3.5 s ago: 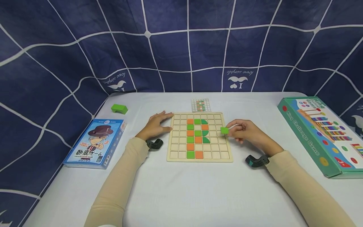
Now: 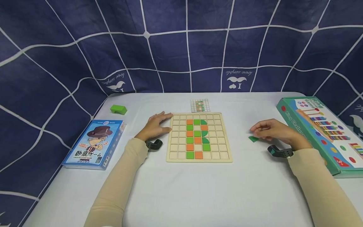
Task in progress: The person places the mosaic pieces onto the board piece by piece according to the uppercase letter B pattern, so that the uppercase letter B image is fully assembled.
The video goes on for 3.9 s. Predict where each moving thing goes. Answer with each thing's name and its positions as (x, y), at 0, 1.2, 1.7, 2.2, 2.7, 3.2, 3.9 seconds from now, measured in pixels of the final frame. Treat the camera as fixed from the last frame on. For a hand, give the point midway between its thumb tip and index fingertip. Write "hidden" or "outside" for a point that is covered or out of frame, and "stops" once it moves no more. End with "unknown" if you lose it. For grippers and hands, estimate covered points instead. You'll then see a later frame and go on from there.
dark green quarter-circle tile: (254, 139) (252, 138) (242, 135) (227, 136) (214, 145) (207, 154) (206, 155)
right hand: (253, 134) (253, 137) (243, 134) (229, 137) (216, 145) (209, 155) (208, 156)

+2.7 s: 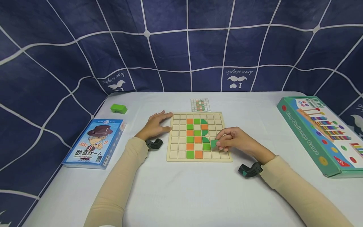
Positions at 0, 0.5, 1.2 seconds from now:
dark green quarter-circle tile: (214, 144) (207, 153) (207, 154)
right hand: (216, 145) (209, 154) (208, 156)

